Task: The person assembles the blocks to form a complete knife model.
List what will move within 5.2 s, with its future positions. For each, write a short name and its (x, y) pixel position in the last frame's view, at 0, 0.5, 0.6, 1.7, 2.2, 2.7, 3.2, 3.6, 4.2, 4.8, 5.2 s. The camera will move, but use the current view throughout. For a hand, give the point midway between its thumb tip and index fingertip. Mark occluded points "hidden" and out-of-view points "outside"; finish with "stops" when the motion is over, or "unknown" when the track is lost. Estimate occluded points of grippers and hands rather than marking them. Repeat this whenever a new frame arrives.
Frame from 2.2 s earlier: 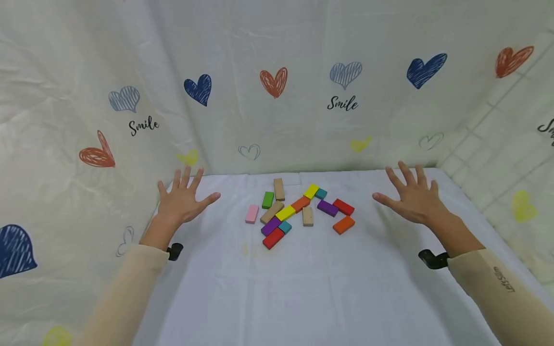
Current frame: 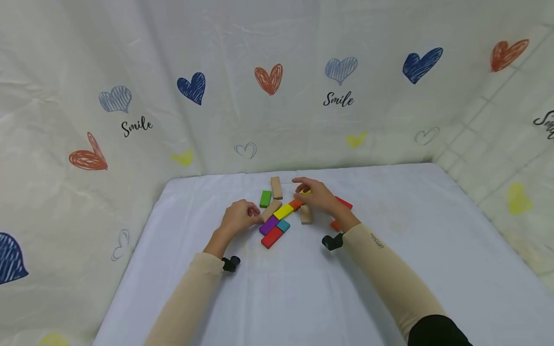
long plain wooden block: (271, 210) (271, 210) (271, 210) (261, 213) (261, 213) (260, 214) (258, 210) (256, 218) (269, 248) (267, 243) (266, 235)
long plain wooden block: (276, 187) (276, 187) (276, 187) (276, 188) (279, 191) (279, 193) (283, 188) (297, 197) (306, 234) (304, 243) (300, 238)
red block: (272, 237) (272, 237) (272, 237) (272, 237) (272, 237) (272, 237) (272, 237) (272, 237) (272, 237) (273, 230) (271, 225)
left hand: (269, 218) (270, 219) (271, 220) (257, 219) (256, 220) (258, 220) (256, 216) (254, 225) (266, 253) (265, 247) (264, 238)
right hand: (300, 189) (295, 182) (293, 183) (282, 182) (286, 187) (288, 189) (297, 188) (313, 198) (323, 236) (320, 244) (315, 240)

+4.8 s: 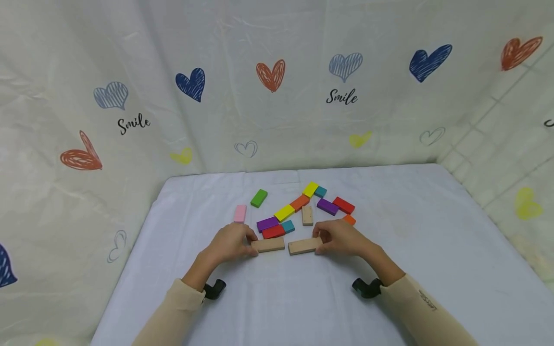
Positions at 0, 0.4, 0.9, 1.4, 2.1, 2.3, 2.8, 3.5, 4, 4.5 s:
long plain wooden block: (267, 245) (267, 237) (266, 236) (265, 239) (264, 238) (264, 238) (262, 239) (259, 239) stops
long plain wooden block: (306, 246) (301, 241) (299, 236) (298, 236) (297, 237) (296, 237) (294, 238) (291, 238) stops
left hand: (265, 249) (265, 240) (264, 240) (263, 243) (262, 241) (261, 242) (260, 243) (257, 242) stops
right hand: (322, 246) (317, 243) (314, 238) (313, 237) (312, 238) (311, 239) (310, 239) (309, 237) (307, 235) (318, 225)

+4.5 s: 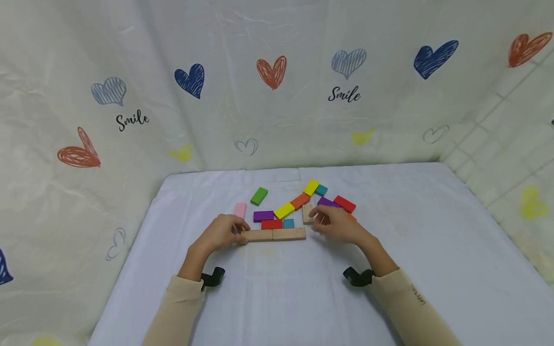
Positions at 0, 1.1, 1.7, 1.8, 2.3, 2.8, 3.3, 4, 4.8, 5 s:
orange block: hidden (338, 227) (320, 232) (318, 232) (317, 233) (316, 232) stops
right hand: (319, 224) (351, 225) (334, 233) (332, 233) (330, 234) (329, 234) (328, 232) (339, 221) (363, 208) (371, 212)

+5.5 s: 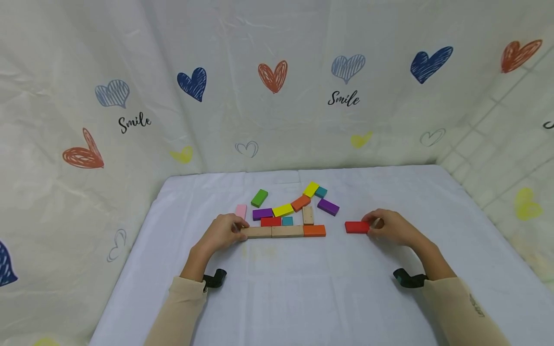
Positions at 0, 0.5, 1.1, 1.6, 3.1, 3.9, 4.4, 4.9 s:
red block: (357, 227) (342, 231) (337, 230) stops
yellow block: (283, 210) (283, 210) (283, 210) (283, 210) (283, 210) (282, 211) (285, 204) (307, 203)
right hand: (373, 228) (358, 232) (351, 231) (351, 231) (339, 216) (294, 210) (296, 206) (320, 206)

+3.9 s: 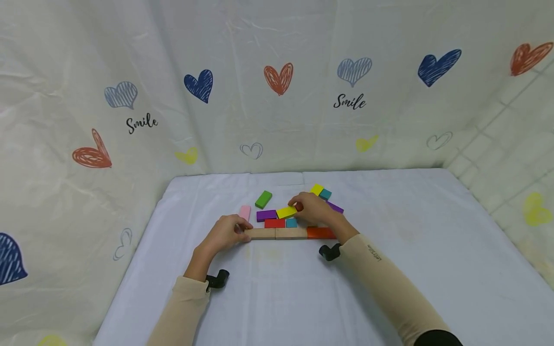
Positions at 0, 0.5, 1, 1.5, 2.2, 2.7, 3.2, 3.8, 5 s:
yellow block: (287, 212) (289, 206) (311, 205) (351, 220) (368, 231) (365, 232) stops
right hand: (298, 211) (300, 208) (324, 208) (364, 222) (381, 232) (377, 233) (374, 233) (375, 233) (360, 216)

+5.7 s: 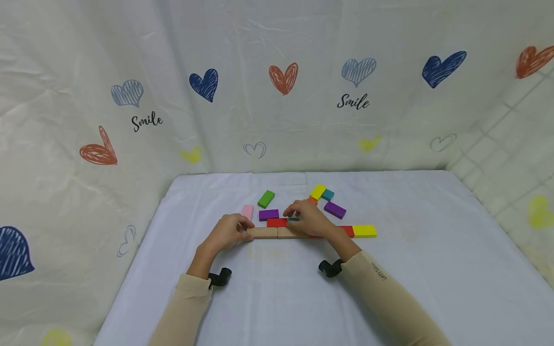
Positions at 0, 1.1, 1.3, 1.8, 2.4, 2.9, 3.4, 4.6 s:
red block: (277, 222) (278, 219) (282, 215) (317, 219) (315, 238) (307, 244) (305, 244) (300, 242)
right hand: (292, 221) (289, 218) (293, 215) (329, 222) (327, 240) (319, 247) (318, 246) (313, 244)

